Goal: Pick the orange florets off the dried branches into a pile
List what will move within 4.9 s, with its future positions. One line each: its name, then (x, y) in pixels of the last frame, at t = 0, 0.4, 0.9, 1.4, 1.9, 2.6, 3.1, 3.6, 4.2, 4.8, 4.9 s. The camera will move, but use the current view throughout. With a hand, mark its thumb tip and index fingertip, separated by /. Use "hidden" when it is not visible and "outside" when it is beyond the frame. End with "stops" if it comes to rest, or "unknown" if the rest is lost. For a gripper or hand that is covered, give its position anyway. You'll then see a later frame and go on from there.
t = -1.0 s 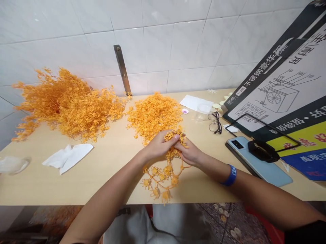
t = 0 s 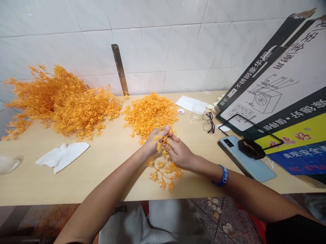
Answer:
dried branch with orange florets: (165, 160) (166, 160) (170, 168) (168, 155) (166, 156) (167, 158) (166, 161) (166, 164) (176, 141) (170, 144) (170, 146)
left hand: (173, 124)/(171, 138) (172, 127)/(169, 139) (161, 120)/(165, 129) (174, 128)/(173, 142) (164, 121)/(165, 118) (167, 126)/(164, 134) (161, 123)/(165, 121) (160, 120)/(160, 126) (149, 115)/(154, 115) (168, 130)/(169, 123) (172, 135)/(173, 124)
right hand: (164, 145)/(162, 148) (164, 148)/(164, 151) (166, 152)/(172, 160) (167, 135)/(170, 144) (166, 135)/(169, 144) (164, 139)/(168, 149) (163, 141)/(169, 149) (160, 152)/(171, 156) (186, 114)/(186, 123) (175, 124)/(172, 125) (172, 128)/(172, 125)

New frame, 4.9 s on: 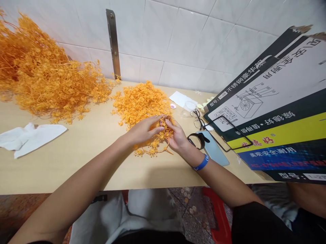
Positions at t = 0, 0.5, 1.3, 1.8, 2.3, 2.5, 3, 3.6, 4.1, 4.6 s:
dried branch with orange florets: (160, 138) (160, 132) (155, 137) (158, 136) (159, 140) (159, 141) (151, 152) (151, 144) (149, 153) (147, 161)
left hand: (163, 127)/(166, 117) (156, 109)/(158, 117) (150, 109)/(153, 105) (167, 136)/(161, 107) (164, 121)/(168, 114) (162, 114)/(170, 120) (150, 107)/(139, 97) (159, 113)/(165, 122) (155, 109)/(157, 105) (143, 104)/(149, 110)
right hand: (165, 120)/(165, 118) (164, 121)/(166, 121) (162, 130)/(160, 121) (160, 124)/(162, 123) (160, 126)/(157, 130) (159, 129)/(158, 136) (161, 128)/(159, 137) (159, 129)/(159, 138) (160, 126)/(160, 135) (155, 138)/(158, 147)

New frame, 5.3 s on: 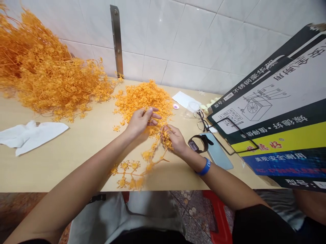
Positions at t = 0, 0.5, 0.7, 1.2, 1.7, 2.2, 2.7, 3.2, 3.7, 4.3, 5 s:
dried branch with orange florets: (150, 156) (151, 155) (151, 154) (151, 157) (152, 155) (153, 157) (155, 141) (158, 144) (155, 142) stops
left hand: (154, 108)/(158, 111) (162, 122)/(162, 130) (164, 119)/(164, 129) (165, 120)/(169, 119) (168, 130)/(173, 112) (147, 102)/(148, 95) (154, 110)/(160, 111) (173, 142)/(175, 115) (166, 116)/(167, 123) (156, 113)/(157, 104) (161, 112)/(169, 118)
right hand: (164, 127)/(163, 136) (161, 129)/(161, 135) (163, 126)/(161, 132) (159, 129)/(160, 138) (160, 127)/(160, 134) (169, 129)/(167, 140) (168, 130)/(161, 127) (167, 125)/(164, 129) (162, 134)/(163, 140) (165, 131)/(162, 133) (165, 127)/(164, 130)

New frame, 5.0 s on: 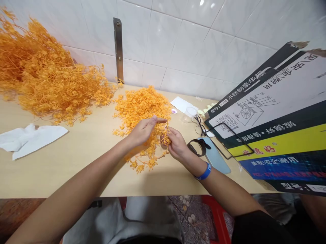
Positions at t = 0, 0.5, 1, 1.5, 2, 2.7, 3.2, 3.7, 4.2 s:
dried branch with orange florets: (155, 146) (156, 145) (157, 140) (153, 146) (160, 139) (162, 137) (165, 141) (163, 139) (160, 141)
left hand: (160, 117)/(168, 122) (167, 125)/(168, 132) (145, 106)/(145, 111) (149, 110)/(149, 117) (137, 106)/(138, 111) (158, 115)/(160, 121) (174, 141)/(175, 130) (159, 113)/(164, 123) (153, 116)/(156, 119)
right hand: (164, 131)/(163, 134) (165, 128)/(162, 137) (169, 129)/(167, 138) (152, 150)/(156, 150) (166, 140)/(167, 140) (169, 131)/(167, 134) (163, 131)/(164, 140) (166, 136)/(165, 142) (161, 138)/(161, 146)

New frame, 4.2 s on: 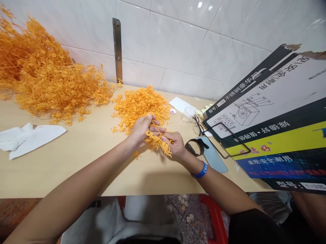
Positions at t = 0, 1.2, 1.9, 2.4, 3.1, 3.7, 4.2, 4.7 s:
dried branch with orange florets: (159, 140) (170, 130) (161, 132) (155, 138) (165, 133) (157, 142) (154, 153) (159, 142)
left hand: (152, 115)/(155, 118) (139, 111)/(141, 101) (164, 119)/(162, 113) (154, 106)/(153, 116) (142, 108)/(143, 107) (151, 105)/(156, 112) (117, 93)/(118, 99) (144, 104)/(151, 106)
right hand: (160, 138)/(160, 146) (173, 124)/(170, 131) (159, 132)/(158, 137) (153, 139)/(153, 150) (167, 133)/(171, 145) (157, 140)/(165, 150) (154, 154)/(165, 160) (160, 141)/(167, 151)

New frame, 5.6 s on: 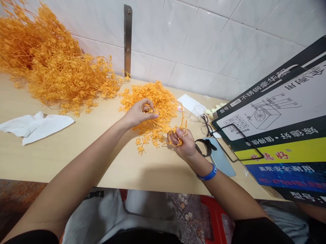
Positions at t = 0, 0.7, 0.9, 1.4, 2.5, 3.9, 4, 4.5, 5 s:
dried branch with orange florets: (176, 131) (170, 137) (168, 139) (177, 131) (170, 129) (195, 120) (198, 120) (184, 147) (183, 128)
left hand: (159, 117)/(152, 110) (146, 101)/(145, 96) (147, 99)/(146, 97) (138, 96)/(144, 94) (169, 114)/(174, 116) (166, 109)/(155, 125) (168, 110)/(154, 126) (134, 91)/(138, 103) (153, 109)/(159, 102)
right hand: (177, 128)/(181, 141) (168, 137)/(174, 147) (166, 138)/(173, 148) (176, 132)/(177, 144) (172, 127)/(165, 140) (205, 110)/(197, 128) (210, 110)/(200, 129) (181, 145)/(181, 156) (184, 125)/(175, 137)

